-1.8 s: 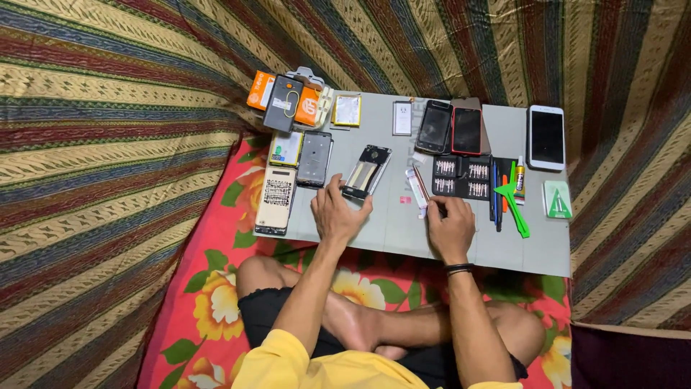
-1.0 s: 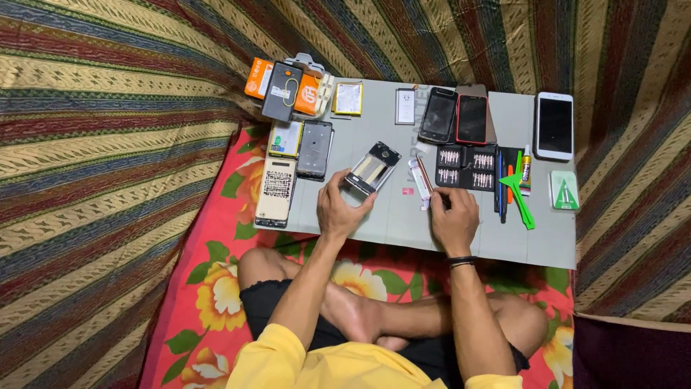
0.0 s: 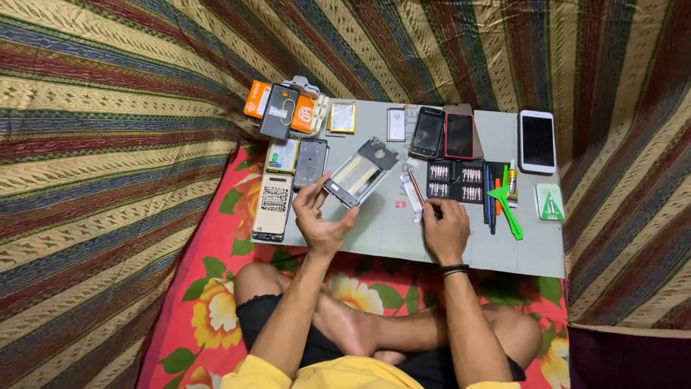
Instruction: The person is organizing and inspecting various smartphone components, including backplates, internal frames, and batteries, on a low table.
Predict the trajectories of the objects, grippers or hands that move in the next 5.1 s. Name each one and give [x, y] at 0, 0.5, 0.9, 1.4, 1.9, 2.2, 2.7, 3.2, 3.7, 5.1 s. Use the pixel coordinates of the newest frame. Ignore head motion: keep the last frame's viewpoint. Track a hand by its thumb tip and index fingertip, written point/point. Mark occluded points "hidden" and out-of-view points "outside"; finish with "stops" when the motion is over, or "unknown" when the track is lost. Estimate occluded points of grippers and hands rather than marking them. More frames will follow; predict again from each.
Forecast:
opened smartphone with exposed internal frame: [361, 173] [345, 164] [395, 203] [404, 218] [415, 228] [412, 238] [415, 238] [421, 234] [400, 243] [410, 231]
left hand: [361, 208]/[315, 186] [296, 203]/[286, 187] [360, 250]/[325, 215] [382, 274]/[336, 236] [390, 279]/[352, 237] [415, 285]/[408, 250] [411, 278]/[414, 253] [402, 273]/[403, 260] [408, 286]/[407, 250] [402, 275]/[401, 248]
right hand: [427, 206]/[427, 204] [433, 207]/[434, 202] [414, 238]/[450, 187] [421, 235]/[420, 180] [459, 230]/[456, 171] [448, 233]/[443, 181] [449, 233]/[441, 180] [457, 234]/[453, 182] [426, 236]/[423, 189] [443, 218]/[439, 187]

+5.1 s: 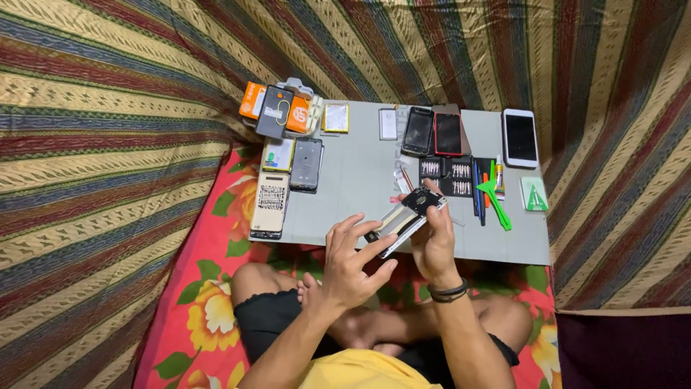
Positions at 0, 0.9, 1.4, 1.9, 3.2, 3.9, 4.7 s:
opened smartphone with exposed internal frame: [404, 220] [395, 227] [392, 231] [391, 234] [395, 237] [384, 231] [382, 206]
left hand: [398, 261]/[396, 236] [406, 264]/[400, 228] [405, 264]/[399, 230] [404, 271]/[398, 234] [388, 278]/[391, 246] [381, 268]/[382, 238] [355, 233]/[349, 212]
right hand: [435, 206]/[429, 178] [420, 210]/[413, 185] [415, 216]/[407, 187] [414, 221]/[410, 188] [418, 224]/[410, 198] [404, 218]/[397, 194] [390, 202]/[405, 178]

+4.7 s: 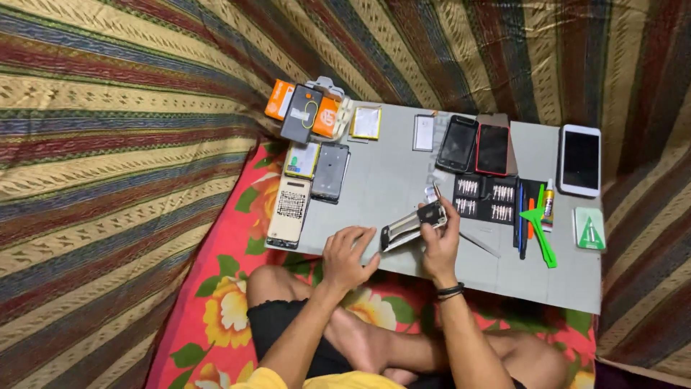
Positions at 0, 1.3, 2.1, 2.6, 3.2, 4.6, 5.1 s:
opened smartphone with exposed internal frame: [413, 226] [409, 225] [414, 223] [429, 225] [416, 215] [387, 211] [389, 211]
left hand: [381, 252]/[377, 229] [377, 250]/[376, 233] [378, 256]/[375, 238] [396, 228]/[391, 214] [395, 233]/[395, 216] [379, 239]/[376, 228] [381, 240]/[378, 228]
right hand: [423, 224]/[443, 198] [419, 219]/[436, 195] [432, 217]/[443, 194] [456, 221]/[454, 195] [450, 218]/[442, 197] [399, 213]/[400, 215] [401, 216]/[400, 214]

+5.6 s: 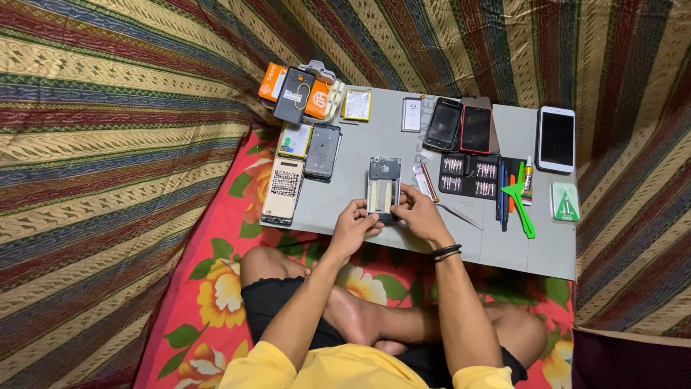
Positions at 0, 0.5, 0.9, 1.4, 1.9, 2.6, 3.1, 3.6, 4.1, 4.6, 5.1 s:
left hand: [376, 216]/[372, 205] [378, 217]/[375, 206] [378, 217]/[374, 206] [375, 217]/[372, 206] [375, 215]/[373, 206] [384, 200]/[382, 195] [384, 186]/[379, 182] [386, 190]/[377, 186] stops
right hand: [394, 212]/[395, 188] [396, 188]/[396, 197] [398, 184]/[398, 199] [391, 198]/[392, 198] [391, 208]/[394, 192] [398, 194]/[397, 195] [395, 194]/[399, 195] [394, 193]/[401, 195] [393, 190]/[402, 200] [398, 206]/[397, 192] [396, 198]/[399, 202]

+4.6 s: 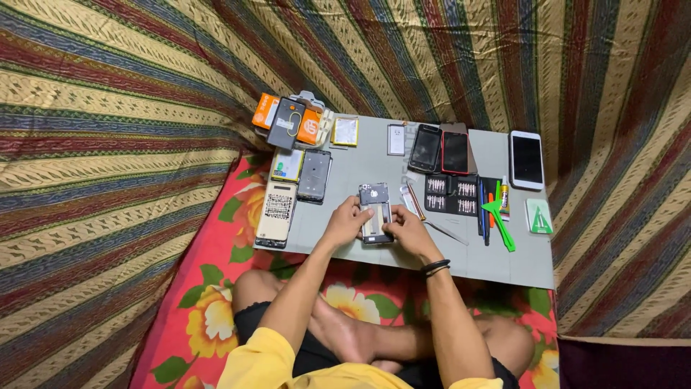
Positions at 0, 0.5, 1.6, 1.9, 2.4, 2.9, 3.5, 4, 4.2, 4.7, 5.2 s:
left hand: [371, 213]/[363, 209] [371, 217]/[365, 211] [371, 215]/[364, 208] [378, 230]/[365, 209] [382, 227]/[365, 205] [383, 216]/[361, 207] [382, 213]/[362, 206] stops

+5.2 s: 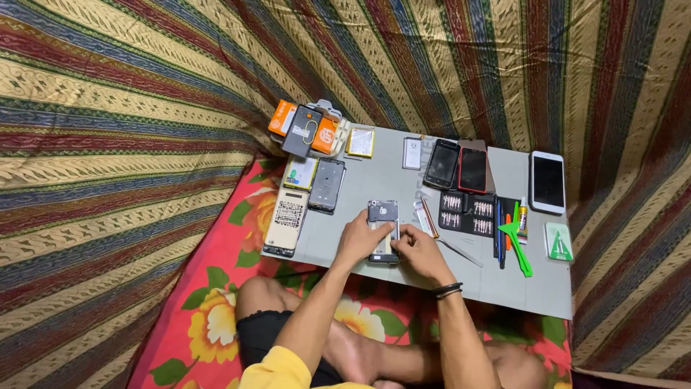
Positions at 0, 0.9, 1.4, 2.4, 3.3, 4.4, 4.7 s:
left hand: [394, 226]/[374, 218] [400, 247]/[382, 229] [396, 239]/[379, 228] [391, 240]/[376, 229] [378, 229]/[372, 236] stops
right hand: [395, 246]/[393, 237] [398, 229]/[398, 244] [401, 231]/[397, 244] [399, 245]/[393, 229] [399, 286]/[403, 262] [403, 278]/[410, 258] [395, 258]/[405, 236]

